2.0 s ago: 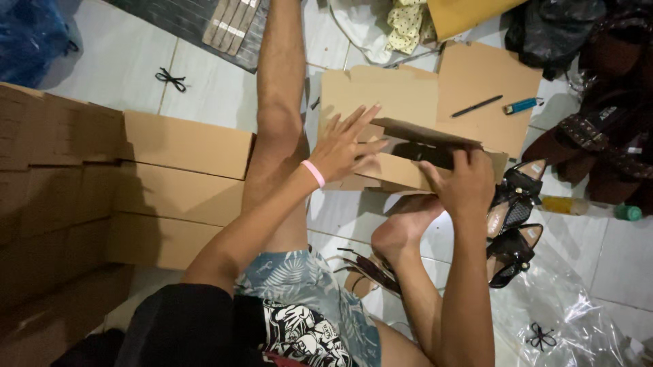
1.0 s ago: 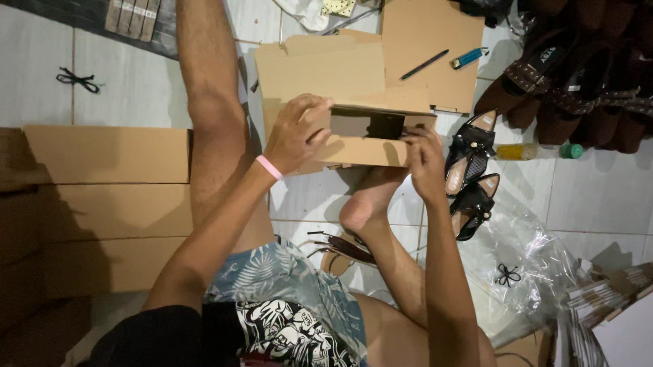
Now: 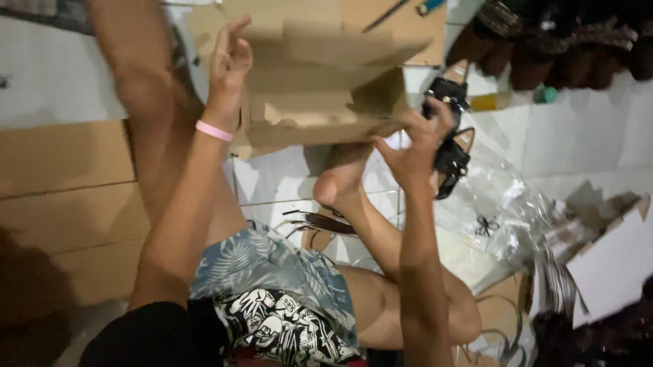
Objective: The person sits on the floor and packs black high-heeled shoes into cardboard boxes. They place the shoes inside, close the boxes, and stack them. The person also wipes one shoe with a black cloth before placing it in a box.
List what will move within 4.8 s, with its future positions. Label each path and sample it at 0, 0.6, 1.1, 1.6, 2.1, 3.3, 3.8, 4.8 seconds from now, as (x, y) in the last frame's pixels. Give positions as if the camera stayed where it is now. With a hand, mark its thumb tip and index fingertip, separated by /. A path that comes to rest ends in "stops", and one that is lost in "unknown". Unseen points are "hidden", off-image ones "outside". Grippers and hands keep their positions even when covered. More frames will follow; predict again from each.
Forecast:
black pointed mule with pearl bow: (454, 161) (446, 167) (468, 168) (408, 209) (417, 208) (400, 192) (339, 127) (308, 109)
black pointed mule with pearl bow: (447, 97) (447, 97) (447, 97) (447, 97) (447, 97) (447, 97) (447, 97) (423, 132)
left hand: (246, 54)/(243, 33) (191, 103)/(181, 92) (316, 165)/(309, 151) (348, 188)/(363, 168) (327, 181)/(350, 173) (329, 187)/(332, 199) (283, 118)/(290, 101) (317, 161)/(328, 141)
right hand: (373, 142)/(395, 117) (416, 184)/(465, 182) (326, 148)/(360, 123) (448, 214)/(452, 219) (463, 216)/(510, 219) (501, 178)/(459, 158) (413, 146)/(438, 139) (409, 172)/(404, 156)

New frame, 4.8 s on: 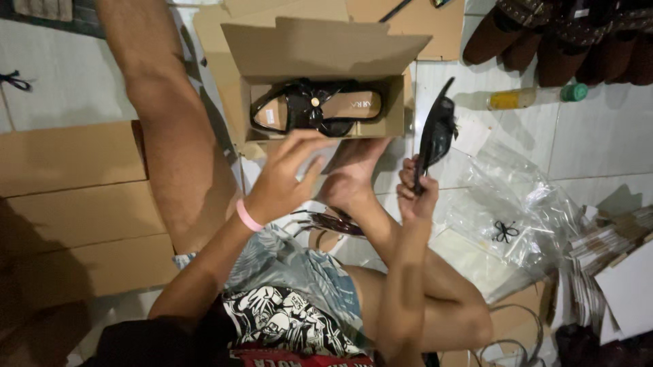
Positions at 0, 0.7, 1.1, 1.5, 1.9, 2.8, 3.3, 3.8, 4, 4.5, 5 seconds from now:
brown cardboard shoe box: (324, 97) (324, 97) (324, 97) (324, 97) (324, 97) (324, 97) (328, 97) (328, 89) (339, 72) stops
black pointed mule with pearl bow: (436, 133) (397, 157) (385, 146) (346, 157) (370, 213) (337, 104) (333, 106) (331, 87) stops
left hand: (322, 162)/(333, 142) (371, 215)/(381, 171) (357, 193)/(347, 144) (328, 169)/(339, 170) (325, 229)/(345, 178) (292, 126)/(306, 99) (289, 111)/(295, 100) (261, 109)/(250, 63) (265, 89)/(267, 38) (277, 89)/(266, 53) (288, 97)/(275, 46)
right hand: (423, 173)/(418, 156) (391, 228)/(366, 173) (335, 215)/(371, 171) (326, 250)/(351, 185) (441, 221)/(431, 167) (402, 108)/(406, 86) (390, 109)/(389, 96) (402, 111)/(411, 78) (402, 116)/(413, 69) (389, 115)/(407, 67) (379, 99)/(408, 63)

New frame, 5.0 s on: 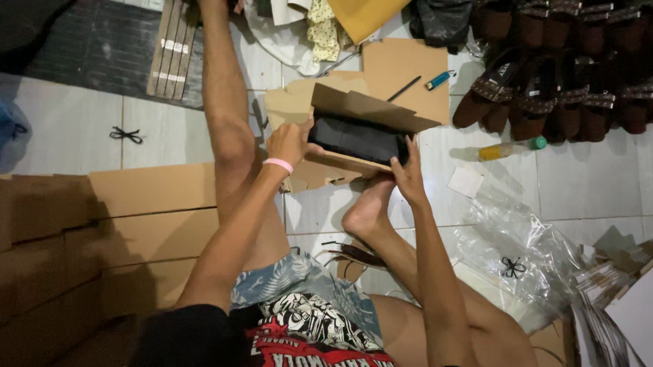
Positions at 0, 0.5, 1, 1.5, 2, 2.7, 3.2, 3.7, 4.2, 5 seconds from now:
brown cardboard shoe box: (362, 136) (354, 134) (351, 135) (353, 135) (351, 135) (320, 142) outside outside outside outside
left hand: (321, 154)/(313, 119) (325, 154)/(316, 121) (316, 157)/(311, 119) (336, 165)/(341, 157) (327, 168)/(338, 155) (354, 149)/(371, 114) (168, 361)/(163, 296) (176, 350)/(167, 323) (191, 344)/(183, 298) (189, 365)/(173, 322)
right hand: (389, 156)/(409, 131) (352, 106)/(363, 66) (372, 170)/(360, 145) (377, 175)/(363, 149) (381, 177)/(369, 156) (392, 203)/(401, 190) (388, 193)/(396, 181) (385, 196)/(393, 181) (265, 295)/(240, 253) (225, 336)/(201, 314)

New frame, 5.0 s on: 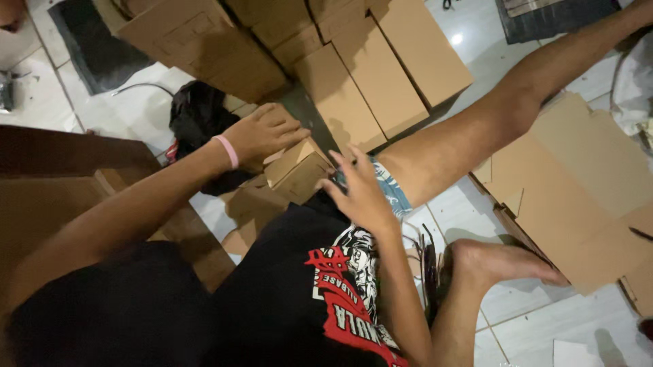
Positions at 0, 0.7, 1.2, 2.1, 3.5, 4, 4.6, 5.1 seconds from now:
brown cardboard shoe box: (291, 163) (327, 130) (389, 141) (389, 141) hidden hidden hidden hidden
left hand: (274, 164)/(309, 132) (298, 173)/(330, 151) (319, 150)/(347, 130) (487, 190)/(509, 209) outside outside outside outside
right hand: (327, 183)/(336, 152) (457, 296)/(465, 284) (578, 286)/(577, 242) (578, 293)/(556, 269) (598, 218)/(604, 224) outside outside outside

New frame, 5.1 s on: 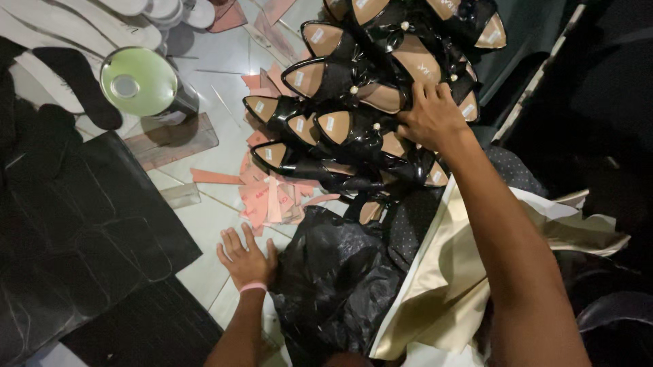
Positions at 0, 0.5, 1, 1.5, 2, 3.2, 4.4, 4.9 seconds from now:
bunch of glossy black pointed shoes: (388, 127) (426, 181) outside outside outside hidden hidden outside
bunch of glossy black pointed shoes: hidden hidden hidden hidden hidden (381, 72) (533, 47) (523, 289)
left hand: (271, 238)/(243, 221) (270, 237)/(241, 219) (269, 229)/(237, 211) (283, 232)/(246, 211) (265, 231)/(233, 213) (273, 247)/(245, 231) (272, 241)/(243, 224) (269, 229)/(243, 212)
right hand: (399, 131)/(404, 119) (440, 184)/(452, 175) outside outside outside (388, 119)/(393, 91) (534, 68)/(551, 42) outside

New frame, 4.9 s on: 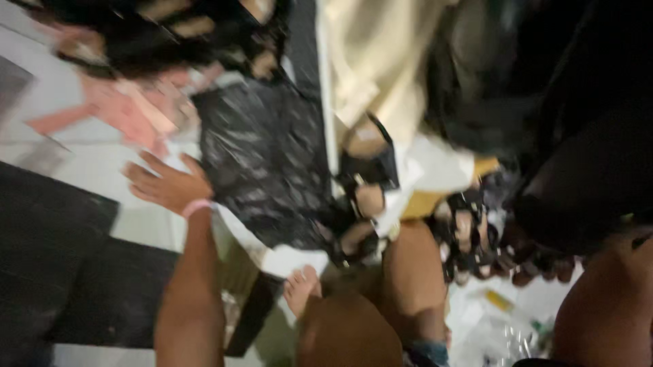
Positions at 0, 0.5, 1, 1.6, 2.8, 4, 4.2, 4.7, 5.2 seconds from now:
flat-folded cardboard shoe box: hidden (395, 319) (395, 319) (395, 319) (381, 294) (398, 326) (397, 320) (403, 324) (396, 321)
bunch of glossy black pointed shoes: (452, 26) (552, 254) (498, 244) (491, 276) stops
left hand: (177, 146)/(127, 140) (177, 220)/(163, 210) (351, 287)/(349, 271) (391, 332)/(386, 321) (351, 308)/(358, 308) (369, 350)/(351, 335) (364, 343)/(353, 325) (376, 342)/(380, 335) (375, 346)/(383, 340)
right hand: (581, 168)/(586, 152) (539, 256)/(539, 240) (469, 215)/(474, 203) (469, 304)/(469, 301) unknown

